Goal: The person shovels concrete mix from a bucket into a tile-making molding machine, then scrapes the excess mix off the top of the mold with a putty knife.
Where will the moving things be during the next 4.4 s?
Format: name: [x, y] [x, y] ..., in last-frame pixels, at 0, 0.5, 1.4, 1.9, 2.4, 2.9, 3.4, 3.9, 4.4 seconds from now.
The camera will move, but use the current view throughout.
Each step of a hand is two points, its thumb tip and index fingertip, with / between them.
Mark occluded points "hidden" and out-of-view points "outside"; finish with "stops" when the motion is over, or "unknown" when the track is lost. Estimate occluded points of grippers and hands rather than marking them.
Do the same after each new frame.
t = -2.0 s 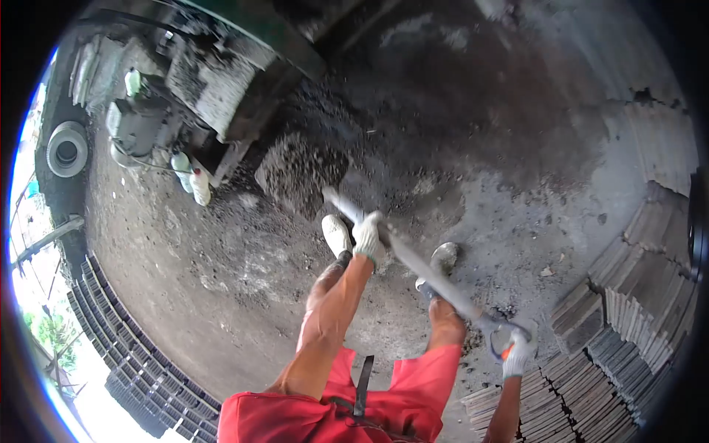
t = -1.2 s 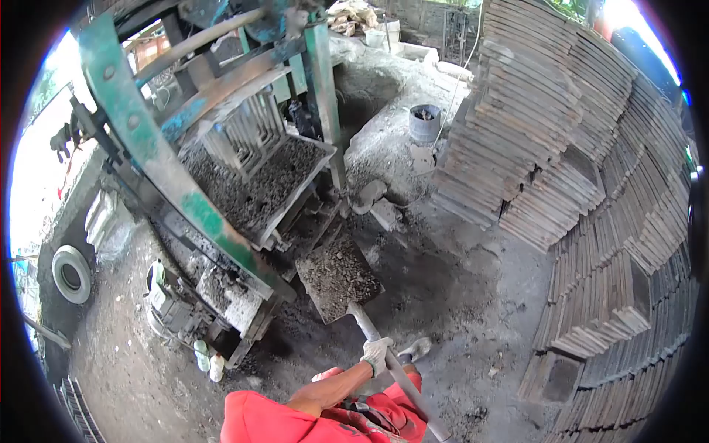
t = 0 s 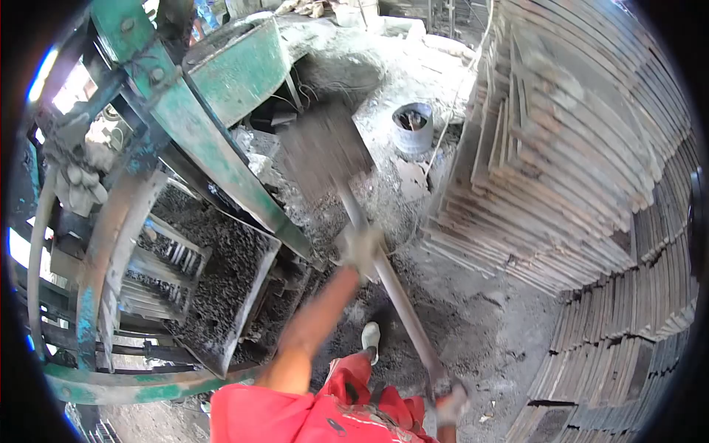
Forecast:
metal shovel with blue and orange D-grip: [357, 219] [365, 200] [373, 430] outside outside outside outside outside outside
left hand: [380, 235]/[381, 244] [398, 217]/[399, 222] [387, 407]/[391, 405] outside outside outside outside outside outside
right hand: [451, 380]/[453, 374] [504, 331]/[509, 327] [498, 366]/[495, 351] outside outside outside outside/[192, 441] [195, 423]/[191, 418] [197, 436]/[194, 428]

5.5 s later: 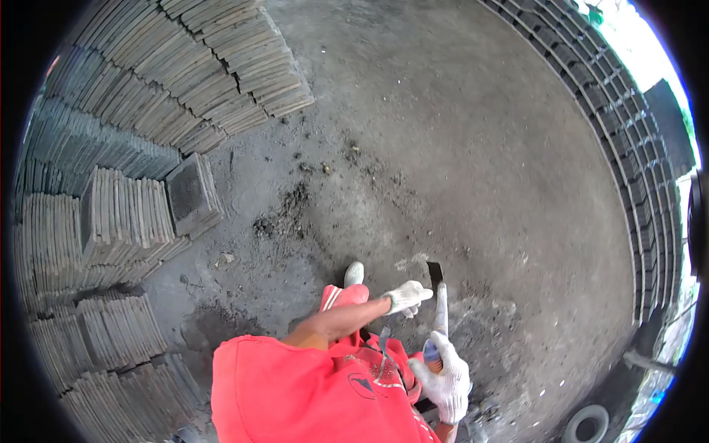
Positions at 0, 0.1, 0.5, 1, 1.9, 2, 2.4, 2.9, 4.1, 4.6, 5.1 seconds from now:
metal shovel with blue and orange D-grip: [441, 310] [438, 276] [399, 195] [343, 145] [290, 98] [287, 103] [306, 113] [289, 156] [297, 179] [323, 151] [334, 115]
left hand: [432, 292]/[424, 299] [443, 271]/[435, 281] [417, 203]/[415, 209] [372, 159]/[372, 168] [277, 255]/[281, 260] [281, 248]/[286, 253] [278, 240]/[283, 244] [295, 260]/[299, 263] [354, 284]/[359, 283] [387, 259]/[391, 257] [356, 214]/[359, 218]
right hand: [412, 365]/[438, 338] [421, 364]/[439, 334] [477, 302]/[483, 291] [407, 216]/[408, 188] [297, 111]/[300, 110] [293, 116]/[296, 114] [326, 121]/[324, 117] [325, 139]/[310, 136] [326, 144]/[309, 154] [347, 121]/[330, 131] [367, 96]/[353, 98]

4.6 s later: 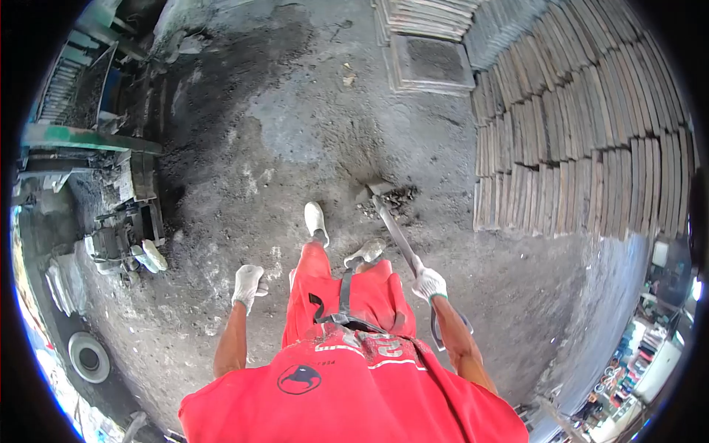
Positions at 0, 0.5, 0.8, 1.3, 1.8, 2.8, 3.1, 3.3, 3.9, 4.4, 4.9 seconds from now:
metal shovel with blue and orange D-grip: [400, 240] [430, 270] [437, 250] [423, 286] [444, 280] [430, 287] [436, 302] [438, 304] [420, 314] [442, 323] [448, 318]
left hand: [260, 268]/[261, 273] [309, 260]/[306, 259] [320, 250]/[317, 247] [314, 228]/[310, 228] [322, 275]/[320, 277] [306, 255]/[304, 255] [328, 290]/[325, 290] [338, 329]/[338, 333] [303, 333]/[301, 332] [344, 350]/[342, 350] [358, 374]/[358, 379]
right hand: [418, 279]/[418, 256] [432, 313]/[440, 295] [430, 286]/[437, 270] [411, 320]/[427, 307] [436, 317]/[447, 300] [433, 320]/[439, 302] [438, 332]/[446, 321] [442, 331]/[449, 318] [430, 344]/[434, 327] [448, 353]/[455, 333] [451, 345]/[458, 323]

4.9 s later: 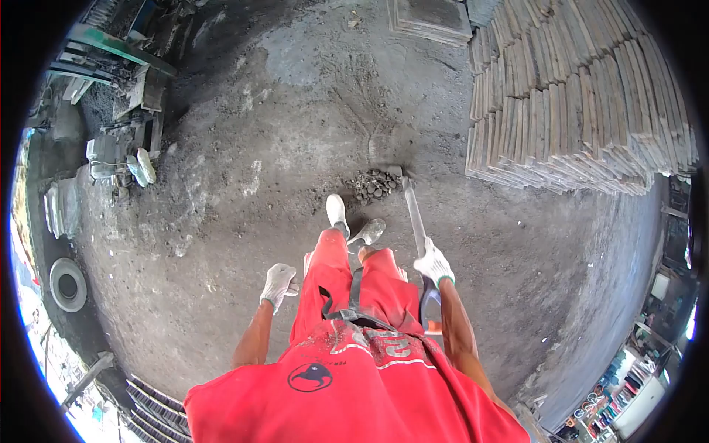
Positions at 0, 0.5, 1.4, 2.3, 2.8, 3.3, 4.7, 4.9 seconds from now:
metal shovel with blue and orange D-grip: [418, 225] [398, 219] [381, 226] [455, 210] [459, 206] [284, 215] [182, 339] [167, 336]
left hand: [293, 269]/[293, 276] [272, 238]/[272, 240] [329, 249]/[332, 251] [470, 205]/[469, 206] [473, 198]/[473, 199] [296, 202]/[298, 204] [188, 339]/[190, 339] [170, 340]/[172, 339]
right hand: [419, 262]/[430, 236] [405, 257]/[417, 242] [417, 276]/[415, 240] [568, 251]/[570, 245] [562, 222]/[563, 223] [446, 199]/[447, 198] [118, 231]/[119, 230] [108, 237]/[109, 236]

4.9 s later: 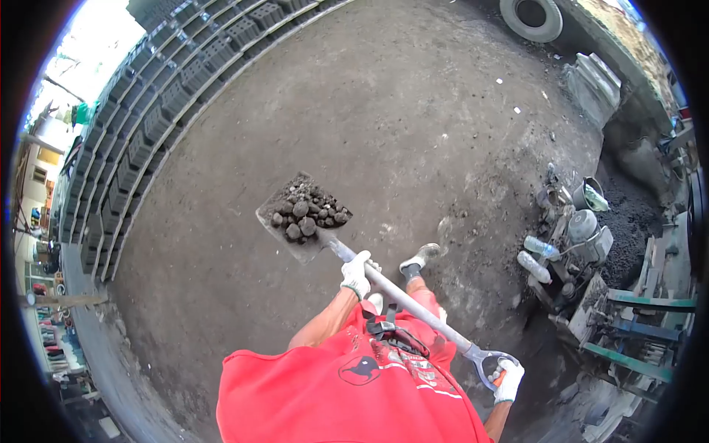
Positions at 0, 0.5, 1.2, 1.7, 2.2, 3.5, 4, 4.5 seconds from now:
metal shovel with blue and orange D-grip: [371, 274] [429, 166] [458, 62] [480, 27] [496, 5] [557, 9] [564, 6] [553, 22]
left hand: [367, 253]/[365, 257] [401, 152]/[402, 157] [440, 59]/[439, 61] [464, 27]/[463, 28] [491, 7]/[490, 8] [562, 10]/[561, 10] [568, 10]/[567, 10] [559, 14]/[557, 13]
right hand: [503, 363]/[503, 362] [554, 228]/[554, 228] [552, 113]/[553, 113] [558, 66]/[558, 66] [559, 39]/[559, 39] [572, 29]/[572, 28] [572, 15]/[572, 15] [526, 21]/[525, 22]

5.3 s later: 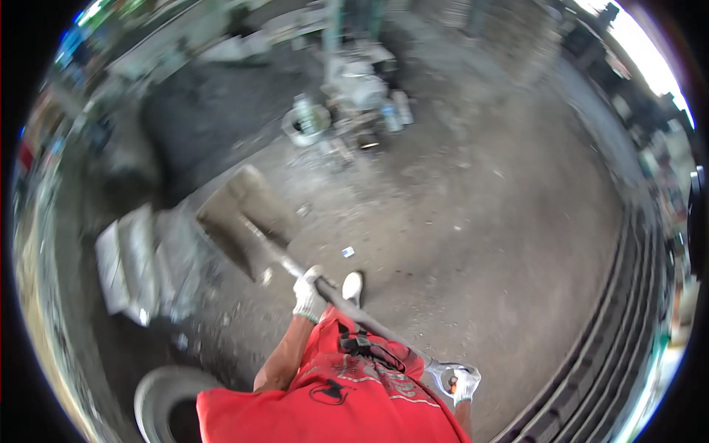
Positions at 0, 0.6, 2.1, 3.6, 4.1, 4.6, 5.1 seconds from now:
metal shovel with blue and orange D-grip: [310, 281] [400, 134] [419, 147] [419, 107] [382, 121] [340, 135] [304, 176]
left hand: [319, 269]/[319, 272] [425, 104]/[426, 106] [429, 159]/[420, 161] [432, 112]/[428, 117] [396, 121]/[396, 126] [359, 131]/[359, 137] [317, 168]/[316, 175]
right hand: [458, 370]/[463, 367] [496, 285]/[502, 283] [494, 182]/[493, 184] [475, 107]/[474, 109] [417, 89]/[419, 90] [348, 97]/[350, 101] [323, 123]/[327, 124]

